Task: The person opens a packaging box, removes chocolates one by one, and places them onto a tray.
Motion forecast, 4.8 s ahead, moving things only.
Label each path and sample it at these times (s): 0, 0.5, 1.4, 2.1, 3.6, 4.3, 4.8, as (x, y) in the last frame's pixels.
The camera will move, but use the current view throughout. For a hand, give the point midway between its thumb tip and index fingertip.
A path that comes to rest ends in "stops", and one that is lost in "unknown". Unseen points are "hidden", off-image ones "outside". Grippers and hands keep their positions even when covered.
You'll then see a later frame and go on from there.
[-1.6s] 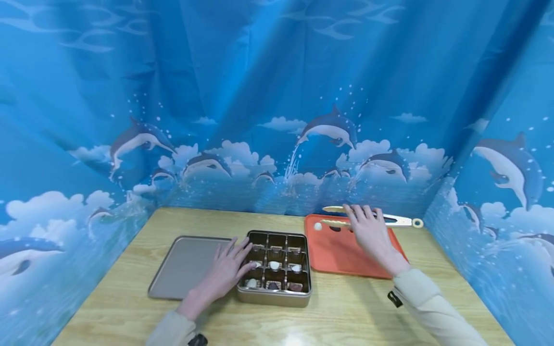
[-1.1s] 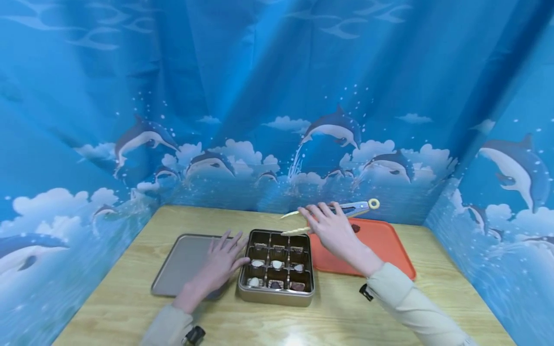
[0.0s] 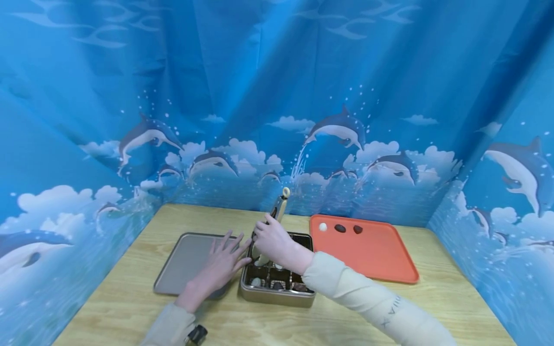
metal tongs with cream tips: (275, 217) (281, 222) (327, 231) (407, 229) (424, 227) (384, 217) (336, 218)
white oval chocolate: (259, 263) (258, 261) (271, 245) (346, 221) (378, 231) stops
right hand: (260, 244) (262, 246) (290, 237) (373, 222) (391, 219) (347, 215) (305, 234)

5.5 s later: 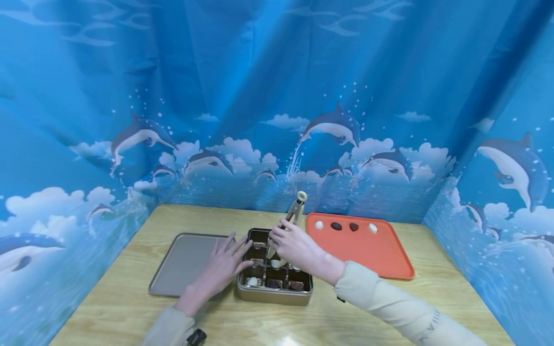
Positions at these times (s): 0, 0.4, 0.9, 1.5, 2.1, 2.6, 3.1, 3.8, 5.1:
metal tongs with cream tips: (290, 221) (286, 224) (294, 221) (330, 233) (370, 225) (375, 231) (370, 232) (376, 226) (310, 217)
white heart-shaped chocolate: (276, 263) (276, 264) (276, 260) (275, 251) (311, 224) (324, 236) (322, 241) stops
right hand: (276, 245) (274, 250) (279, 246) (296, 238) (338, 222) (342, 231) (340, 233) (341, 225) (298, 244)

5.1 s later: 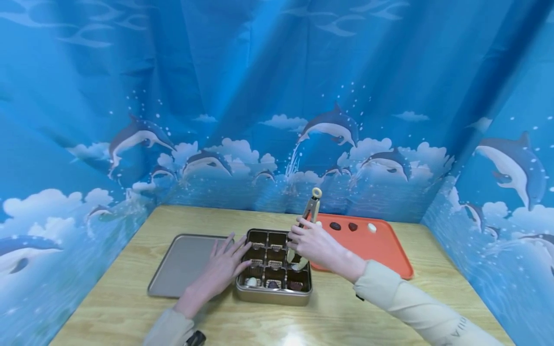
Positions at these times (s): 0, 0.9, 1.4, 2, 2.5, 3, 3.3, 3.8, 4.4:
metal tongs with cream tips: (309, 217) (332, 221) (355, 239) (379, 242) (400, 237) (393, 239) (398, 237) (381, 229) (330, 226)
white heart-shaped chocolate: (296, 266) (295, 259) (294, 249) (316, 233) (343, 236) (338, 241) stops
right hand: (297, 244) (305, 244) (319, 243) (344, 235) (366, 236) (360, 238) (360, 230) (343, 224) (295, 235)

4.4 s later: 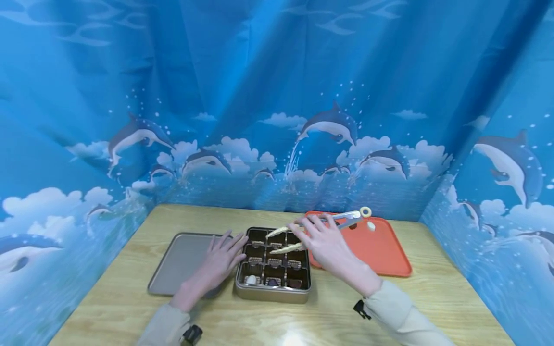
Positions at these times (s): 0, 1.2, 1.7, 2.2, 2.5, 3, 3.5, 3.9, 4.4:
metal tongs with cream tips: (329, 224) (262, 233) (287, 229) (322, 240) (351, 239) (402, 237) (413, 236) (414, 236) (399, 230)
white oval chocolate: (251, 280) (250, 279) (248, 272) (265, 258) (290, 246) (342, 233) (357, 239) stops
right hand: (294, 233) (247, 266) (261, 254) (288, 247) (316, 242) (367, 233) (378, 237) (377, 237) (363, 229)

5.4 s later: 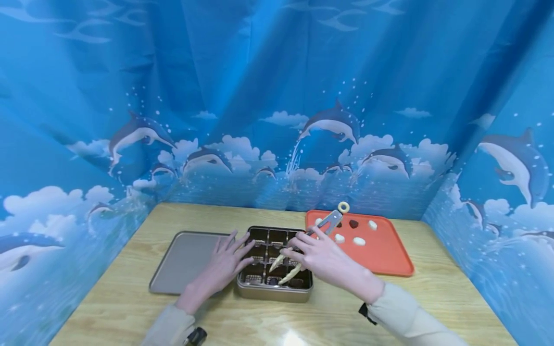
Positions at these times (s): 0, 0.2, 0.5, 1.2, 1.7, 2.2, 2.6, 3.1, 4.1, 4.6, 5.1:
metal tongs with cream tips: (315, 234) (305, 232) (292, 233) (297, 240) (317, 237) (339, 238) (385, 231) (442, 237) (438, 236) (411, 226) (376, 228)
dark heart-shaped chocolate: (274, 282) (274, 282) (274, 282) (272, 281) (272, 272) (279, 258) (319, 233) (375, 233) (379, 243) stops
right hand: (289, 260) (284, 258) (274, 262) (275, 264) (290, 255) (305, 249) (346, 231) (399, 233) (398, 233) (367, 227) (335, 238)

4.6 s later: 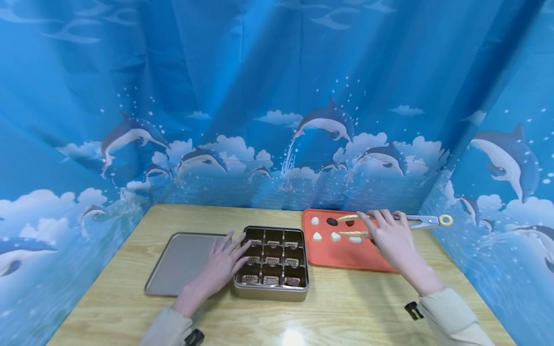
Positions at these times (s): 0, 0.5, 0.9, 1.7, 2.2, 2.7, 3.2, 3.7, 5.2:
metal tongs with cream tips: (405, 223) (371, 226) (346, 237) (319, 246) (330, 244) (363, 233) (372, 233) (369, 238) (376, 289)
brown rectangular chocolate: (292, 282) (292, 282) (292, 282) (291, 281) (289, 277) (300, 248) (320, 243) (319, 252) (321, 253)
right hand: (363, 225) (330, 236) (314, 259) (300, 269) (304, 262) (322, 242) (339, 239) (335, 244) (354, 284)

